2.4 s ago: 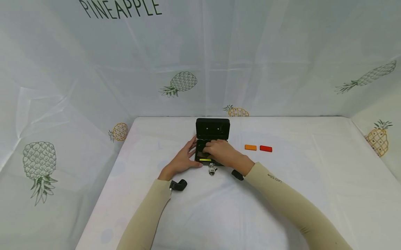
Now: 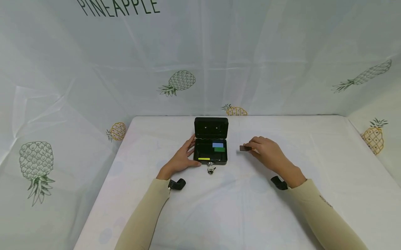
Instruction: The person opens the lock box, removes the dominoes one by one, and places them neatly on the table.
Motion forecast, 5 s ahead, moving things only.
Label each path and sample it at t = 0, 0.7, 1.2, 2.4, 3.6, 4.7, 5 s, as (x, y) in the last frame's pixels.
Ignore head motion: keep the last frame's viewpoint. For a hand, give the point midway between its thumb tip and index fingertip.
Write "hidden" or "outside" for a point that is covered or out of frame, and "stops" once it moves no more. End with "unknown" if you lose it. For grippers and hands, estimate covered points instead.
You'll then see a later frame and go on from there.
brown domino: (245, 148) (259, 150) (253, 153) hidden (249, 152) stops
right hand: (250, 151) (266, 153) (260, 156) (248, 154) (210, 158) (206, 158) (207, 157)

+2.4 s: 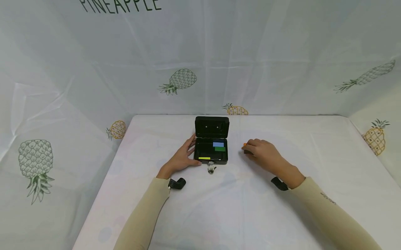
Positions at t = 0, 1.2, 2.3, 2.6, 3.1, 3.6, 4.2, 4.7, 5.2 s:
yellow domino: (204, 158) (204, 158) (204, 158) (205, 158) (207, 155) (209, 153) (229, 148) (250, 152) (264, 154)
right hand: (249, 154) (210, 158) (206, 158) (207, 156) (208, 157) (211, 156) (233, 152) (256, 155) (271, 157)

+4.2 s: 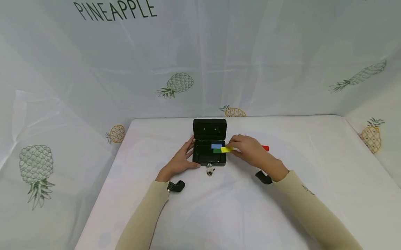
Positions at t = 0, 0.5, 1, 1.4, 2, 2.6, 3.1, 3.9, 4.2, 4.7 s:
yellow domino: (227, 149) (248, 152) (261, 154) (264, 155) (263, 154) hidden hidden (263, 154) stops
right hand: (231, 153) (254, 156) (268, 158) (270, 158) (266, 156) (242, 152) (226, 149) (218, 148) stops

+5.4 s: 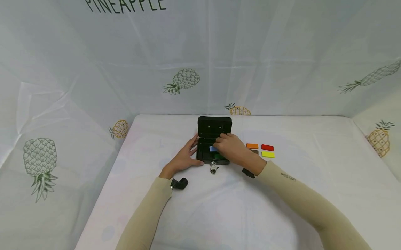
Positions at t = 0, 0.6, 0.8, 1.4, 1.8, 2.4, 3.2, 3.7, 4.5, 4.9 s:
light blue domino: (214, 149) (232, 144) (238, 146) (252, 153) (253, 157) stops
right hand: (218, 149) (236, 147) (243, 148) (258, 157) (259, 160) (259, 163) (256, 159) (241, 154) (223, 156) (223, 158)

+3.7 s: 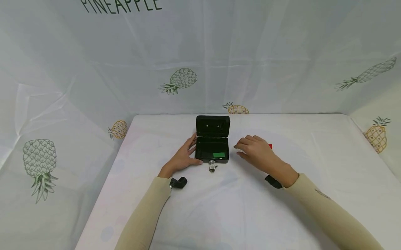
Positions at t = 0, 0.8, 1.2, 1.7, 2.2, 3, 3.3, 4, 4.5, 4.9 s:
green domino: (219, 155) (219, 155) (219, 155) (217, 154) (216, 152) (238, 147) (248, 150) (264, 155) (267, 158) (267, 158)
right hand: (239, 152) (221, 155) (221, 156) (221, 156) (219, 154) (243, 150) (254, 153) (270, 159) (273, 162) (272, 162)

